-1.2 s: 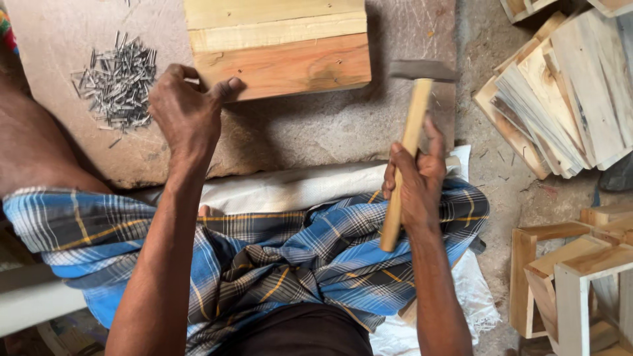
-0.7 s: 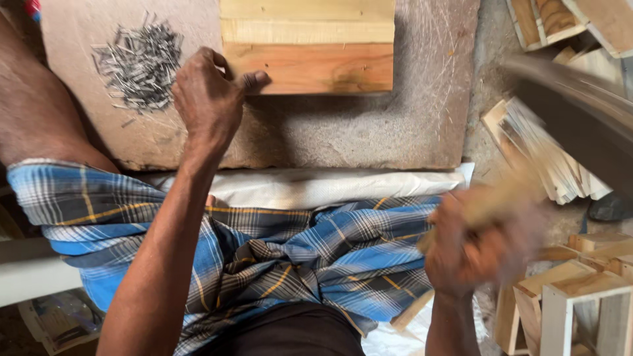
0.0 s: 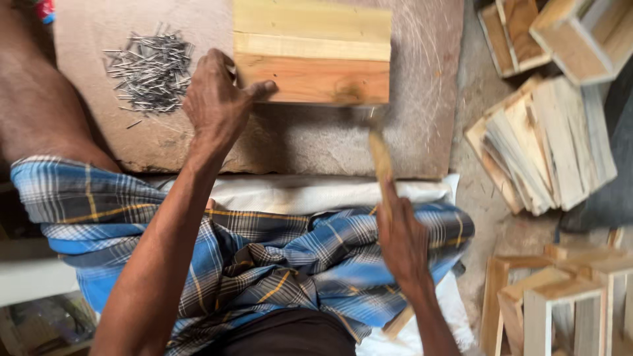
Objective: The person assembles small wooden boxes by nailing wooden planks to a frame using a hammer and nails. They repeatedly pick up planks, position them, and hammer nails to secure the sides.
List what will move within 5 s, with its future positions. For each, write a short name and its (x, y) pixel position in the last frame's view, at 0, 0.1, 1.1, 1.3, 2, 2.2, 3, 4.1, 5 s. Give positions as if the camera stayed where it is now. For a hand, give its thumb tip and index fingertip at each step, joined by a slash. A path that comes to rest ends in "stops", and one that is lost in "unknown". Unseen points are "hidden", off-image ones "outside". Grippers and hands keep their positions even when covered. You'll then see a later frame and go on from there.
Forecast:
wooden-handled hammer: (383, 168) (378, 177) (374, 191) (376, 194) (382, 190) (382, 197) (383, 189) (527, 212) (389, 203)
small wooden box with yellow and reddish planks: (312, 51) (319, 46) (337, 69) (337, 69) (337, 69) (337, 69) (337, 69) (331, 83) (320, 62)
small metal nail: hidden hidden hidden hidden (211, 49) (186, 45) hidden hidden hidden
left hand: (275, 83)/(231, 60) (277, 81)/(232, 40) (171, 63)/(168, 66) (171, 65)/(170, 65) (212, 47)/(205, 31) (193, 50)/(182, 28) (352, 107)/(352, 101) (337, 114)/(337, 102) (316, 123)/(317, 117)
right hand: (378, 205)/(390, 171) (373, 216)/(386, 183) (354, 212)/(378, 181) (355, 211)/(380, 180) (363, 210)/(385, 182) (361, 210)/(387, 181) (371, 226)/(390, 191) (436, 229)/(443, 222) (385, 238)/(403, 206)

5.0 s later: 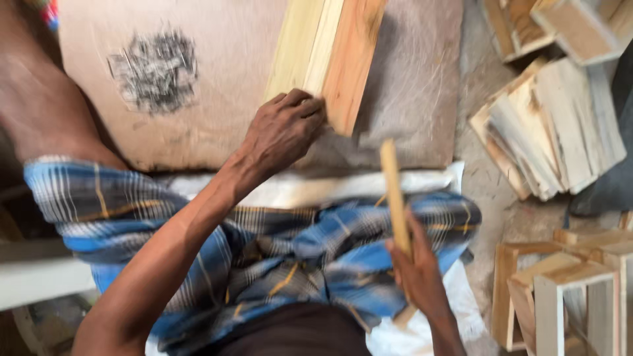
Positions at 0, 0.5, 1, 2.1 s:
wooden-handled hammer: (396, 203) (389, 220) (381, 238) (443, 209)
small wooden box with yellow and reddish planks: (324, 57) (320, 62) (318, 72) (344, 75)
left hand: (321, 121)/(321, 114) outside (249, 64)/(226, 35) (290, 106)/(300, 75)
right hand: (392, 239)/(410, 205) (338, 142)/(325, 134) (380, 113)/(412, 81) (399, 227)/(425, 205)

